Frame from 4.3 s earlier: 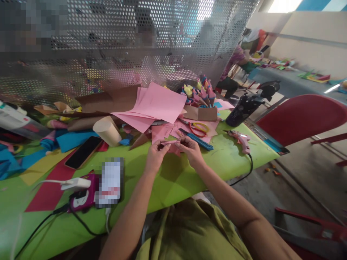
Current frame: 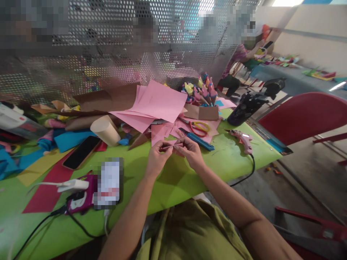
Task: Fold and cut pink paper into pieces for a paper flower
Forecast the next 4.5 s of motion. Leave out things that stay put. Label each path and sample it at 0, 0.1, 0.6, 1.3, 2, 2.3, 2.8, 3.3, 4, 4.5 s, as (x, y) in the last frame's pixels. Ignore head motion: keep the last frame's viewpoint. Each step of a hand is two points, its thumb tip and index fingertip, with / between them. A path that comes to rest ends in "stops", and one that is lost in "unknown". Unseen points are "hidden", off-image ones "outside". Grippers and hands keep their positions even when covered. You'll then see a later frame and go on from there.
folded pink paper piece: (172, 144) (172, 144) (172, 144) (174, 144) (158, 142) (158, 143) (159, 143) (159, 143) (163, 146) (162, 146)
red and yellow scissors: (196, 126) (196, 126) (196, 126) (196, 126) (196, 126) (196, 126) (196, 126) (196, 126) (192, 123) (190, 122)
yellow pencil: hidden hidden hidden hidden hidden hidden hidden hidden (181, 124) (181, 144)
left hand: (173, 148)/(172, 148) (173, 148)/(173, 148) (174, 147)/(173, 146) (172, 145)/(171, 144) (154, 137)/(152, 137) (155, 138)/(153, 138) (157, 137)/(156, 138) (157, 138)/(156, 137) (161, 140)/(159, 139) (159, 139)/(157, 139)
right hand: (174, 146)/(176, 146) (174, 147)/(176, 146) (174, 146)/(176, 146) (176, 144)/(179, 145) (181, 136)/(183, 138) (177, 131)/(178, 132) (179, 134)/(181, 135) (177, 133)/(180, 135) (179, 124)/(174, 120) (193, 125)/(191, 123)

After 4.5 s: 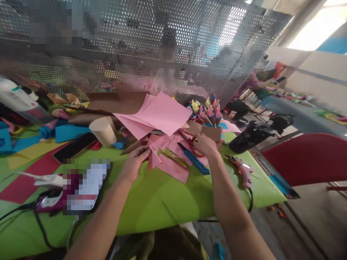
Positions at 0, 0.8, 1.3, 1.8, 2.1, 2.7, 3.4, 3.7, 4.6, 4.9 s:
folded pink paper piece: (155, 158) (149, 157) (146, 159) (144, 156) (145, 157) (146, 158) stops
red and yellow scissors: (190, 139) (185, 152) (176, 152) (175, 150) (176, 150) (175, 151) stops
left hand: (153, 151)/(152, 150) (150, 148)/(150, 149) (148, 148)/(149, 150) (143, 146)/(146, 149) (145, 147)/(148, 148) (147, 147)/(148, 150) stops
right hand: (193, 142)/(191, 139) (192, 154)/(185, 145) (185, 154)/(178, 147) (186, 152)/(179, 146) (187, 152)/(178, 146) (186, 152)/(179, 146) (185, 153)/(178, 148) stops

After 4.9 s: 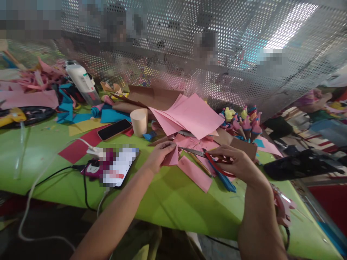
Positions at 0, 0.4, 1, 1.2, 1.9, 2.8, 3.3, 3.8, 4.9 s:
red and yellow scissors: (210, 157) (210, 157) (211, 158) (211, 158) (211, 159) (211, 160) (211, 161) (212, 162) (247, 157)
left hand: (178, 144)/(176, 147) (179, 144)/(176, 147) (178, 144)/(176, 148) (178, 144)/(176, 147) (178, 144)/(175, 147) (178, 143)/(176, 147) (177, 143)/(175, 146) (176, 142)/(174, 145) (176, 141)/(171, 140)
right hand: (215, 162)/(207, 154) (215, 161)/(207, 154) (216, 162)/(207, 154) (216, 162)/(207, 154) (215, 163)/(206, 156) (216, 164)/(206, 157) (216, 164)/(206, 157) (217, 165)/(206, 158) (241, 160)/(234, 152)

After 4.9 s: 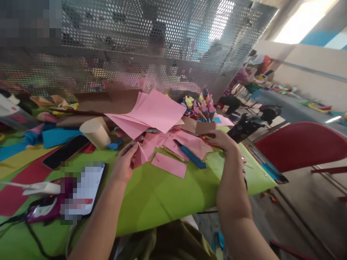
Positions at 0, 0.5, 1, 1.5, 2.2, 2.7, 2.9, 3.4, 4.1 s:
folded pink paper piece: (142, 153) (145, 155) (152, 151) (154, 148) (157, 150) (157, 154) (157, 154) (154, 152) (153, 152)
red and yellow scissors: (208, 137) (201, 139) (204, 143) stops
left hand: (140, 144)/(137, 145) (143, 146)/(141, 146) (150, 148)/(147, 150) (154, 153)/(149, 153) (155, 153)/(152, 154) (157, 154)/(153, 157) (159, 157)/(155, 159) (157, 156)/(150, 155) (154, 154)/(148, 154)
right hand: (206, 141)/(200, 136) (198, 135)/(195, 135) (156, 154)/(163, 156) (157, 151)/(162, 152) (158, 149)/(163, 150) (159, 148)/(162, 149) (159, 147)/(161, 150) (177, 131)/(175, 134) (178, 158)/(176, 157)

